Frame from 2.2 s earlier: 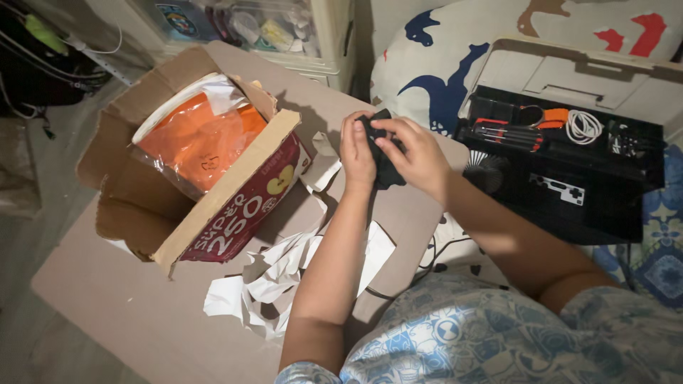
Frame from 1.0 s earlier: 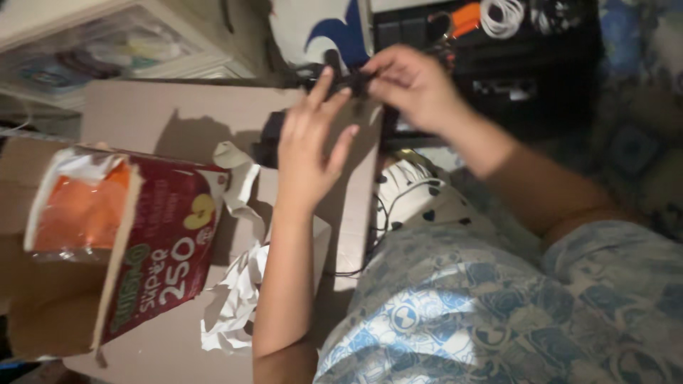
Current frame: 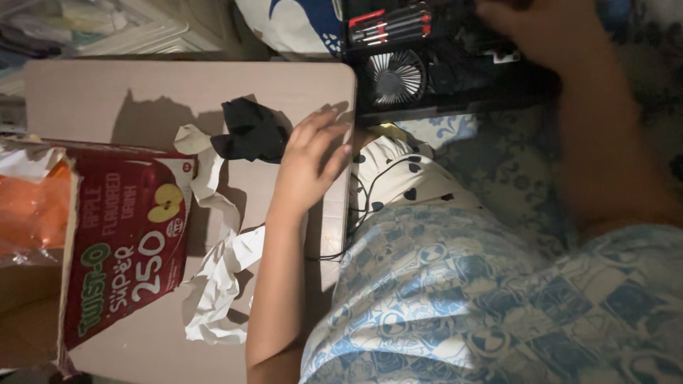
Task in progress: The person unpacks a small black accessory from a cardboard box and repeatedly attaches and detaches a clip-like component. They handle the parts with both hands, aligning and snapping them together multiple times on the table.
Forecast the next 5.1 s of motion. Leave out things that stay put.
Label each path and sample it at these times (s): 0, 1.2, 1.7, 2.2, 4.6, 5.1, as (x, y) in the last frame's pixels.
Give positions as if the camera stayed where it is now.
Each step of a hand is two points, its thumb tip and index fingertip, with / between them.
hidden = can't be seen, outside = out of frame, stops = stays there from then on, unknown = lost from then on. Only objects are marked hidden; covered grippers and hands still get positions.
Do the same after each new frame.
red cardboard drink box: (85, 251) (86, 208) (148, 222) (176, 229) (156, 208) (154, 210)
orange booklet: (32, 208) (32, 208) (32, 208) (163, 217) (120, 249) (119, 245)
clear plastic wrapper: (30, 235) (30, 235) (30, 235) (181, 242) hidden hidden
left hand: (348, 147)/(343, 127) (147, 215)/(94, 203) (226, 235)/(163, 221) (232, 250)/(182, 229) (226, 260)/(167, 241) (225, 261)/(168, 242)

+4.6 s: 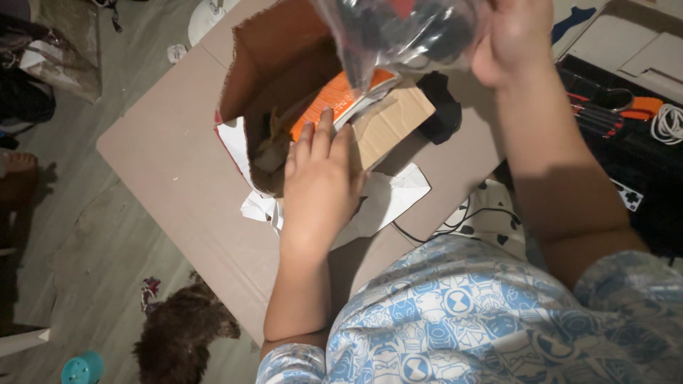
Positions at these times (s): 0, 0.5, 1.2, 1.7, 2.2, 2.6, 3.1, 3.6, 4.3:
red cardboard drink box: (315, 101) (311, 102) (320, 116) (317, 116) (315, 117) (323, 116) (322, 112) (319, 113) (305, 123)
clear bag of black parts: hidden (463, 39) (475, 112) (488, 102) stops
orange booklet: (333, 102) (350, 98) (321, 101) (304, 104) (289, 80) (275, 57) stops
clear plastic wrapper: hidden hidden hidden hidden (314, 115) (320, 95) (316, 93) (316, 97) hidden
left hand: (365, 177)/(345, 127) (363, 177)/(344, 128) (376, 189)/(344, 133) (393, 186)/(352, 125) (397, 191)/(359, 139) (370, 152)/(295, 111) (366, 158)/(293, 111) (368, 155)/(303, 116) (390, 160)/(353, 147)

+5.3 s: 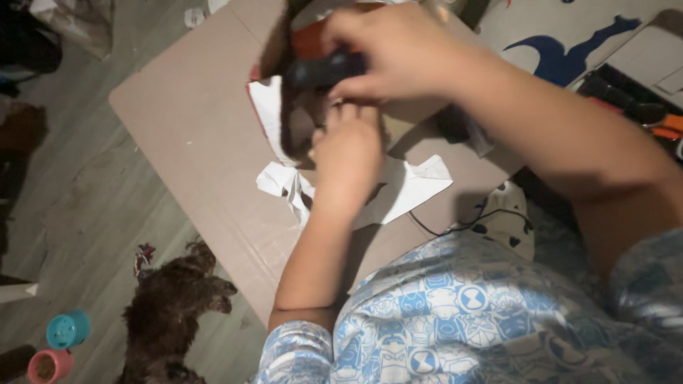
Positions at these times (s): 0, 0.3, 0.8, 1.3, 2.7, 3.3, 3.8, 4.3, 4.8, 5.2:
red cardboard drink box: (331, 85) (295, 50) (231, 52) (201, 53) stops
black cylindrical holder accessory: (326, 70) (469, 51) (513, 69) (480, 101) (400, 56) (428, 64) (435, 62) (447, 49) (456, 45) (455, 50)
clear bag of black parts: (480, 137) (480, 137) (480, 137) (480, 137) (485, 112) (512, 116) stops
left hand: (377, 132)/(364, 111) (338, 95)/(324, 71) (290, 100)/(260, 65) (421, 95)/(412, 63) (385, 57)/(402, 42) (416, 71)/(420, 52) (425, 35)/outside (124, 293)/(101, 283) (145, 288)/(135, 276) (151, 279)/(146, 267)
right hand: (343, 97)/(340, 50) (463, 85)/(470, 49) (511, 81)/(507, 76) (477, 111)/(470, 104) (487, 118)/(496, 90) (449, 97)/(460, 58) (438, 86)/(438, 75) (449, 73)/(443, 68) (462, 68)/(455, 64) (462, 71)/(454, 70)

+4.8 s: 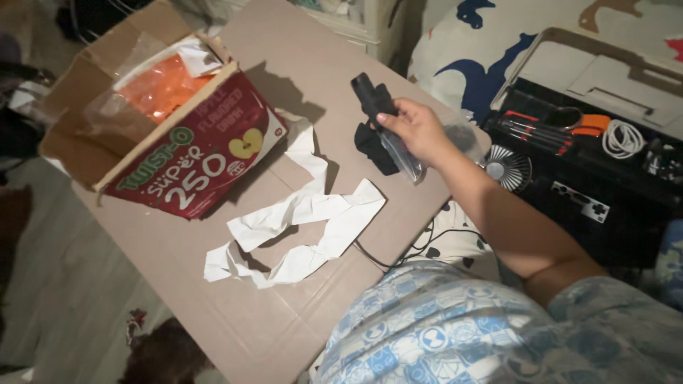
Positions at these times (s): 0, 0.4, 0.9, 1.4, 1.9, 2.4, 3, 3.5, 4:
black cloth: (374, 147) (374, 147) (374, 147) (374, 147) (374, 147) (374, 147) (374, 147) (377, 158) (431, 101)
black cylindrical holder accessory: (374, 99) (374, 103) (372, 104) (370, 109) (352, 109) (349, 106) (360, 120) (357, 107) (382, 114)
clear bag of black parts: (435, 144) (435, 144) (435, 144) (435, 144) (412, 157) (425, 156) (333, 101) (322, 114) (322, 114)
left hand: (109, 351)/(100, 341) (112, 341)/(110, 330) (368, 106)/(367, 91) (353, 110)/(365, 104) (336, 107)/(353, 98) (333, 104)/(349, 94) (341, 115)/(368, 105) (341, 106)/(362, 94) (366, 112)/(378, 102)
right hand: (382, 117)/(377, 113) (382, 119)/(377, 118) (382, 120)/(376, 120) (378, 128)/(375, 122) (403, 181)/(404, 119) (430, 163)/(436, 134) (360, 96)/(361, 73) (380, 171)/(384, 157) (449, 104)/(452, 94)

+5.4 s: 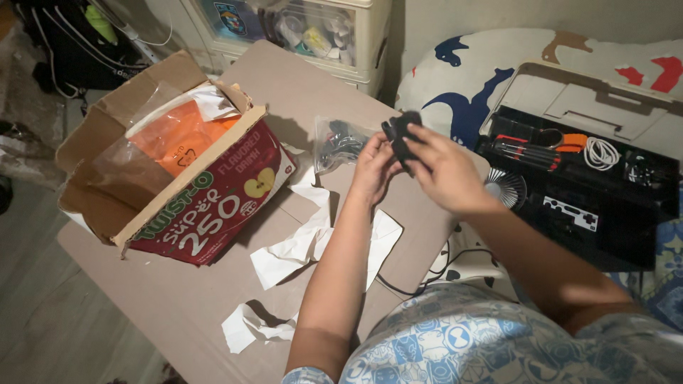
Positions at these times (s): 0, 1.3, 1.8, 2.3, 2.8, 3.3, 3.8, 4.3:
black cloth: (406, 139) (403, 144) (409, 146) (410, 149) (424, 169) (399, 133) (400, 133) (404, 141)
black cylindrical holder accessory: (394, 141) (383, 129) (399, 139) (398, 139) (396, 138) (395, 136) (388, 135) (400, 136)
left hand: (392, 143)/(394, 135) (381, 135)/(388, 129) (393, 142)/(401, 131) (391, 141)/(404, 131) (387, 139)/(394, 129) (392, 144)/(394, 133) (388, 139)/(392, 130) (397, 146)/(403, 134)
right hand: (410, 163)/(406, 141) (410, 169)/(406, 141) (417, 144)/(416, 117) (414, 155)/(416, 125) (424, 156)/(423, 139) (409, 160)/(400, 134) (412, 177)/(398, 153) (414, 152)/(415, 117)

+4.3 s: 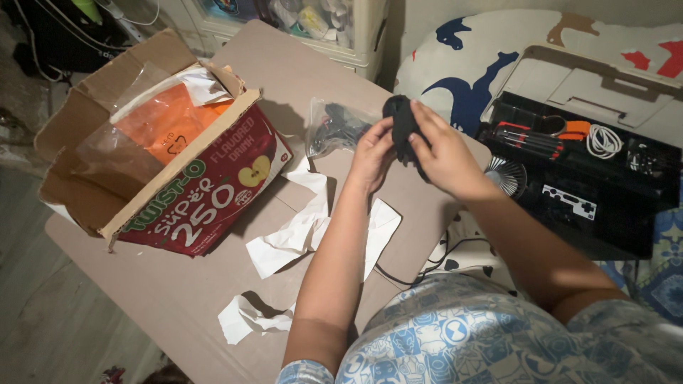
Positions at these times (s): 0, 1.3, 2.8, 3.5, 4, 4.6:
black cloth: (404, 128) (420, 132) (434, 133) (440, 141) (442, 144) (443, 132)
black cylindrical holder accessory: (397, 122) (403, 143) (409, 135) (406, 134) (406, 136) (415, 132)
left hand: (393, 132)/(399, 119) (393, 131)/(403, 126) (399, 133)/(409, 127) (393, 129)/(409, 133) (392, 128)/(406, 139) (401, 134)/(410, 127)
right hand: (412, 138)/(414, 101) (422, 126)/(417, 106) (429, 118)/(433, 111) (432, 124)/(436, 117) (431, 138)/(432, 123) (440, 116)/(442, 104)

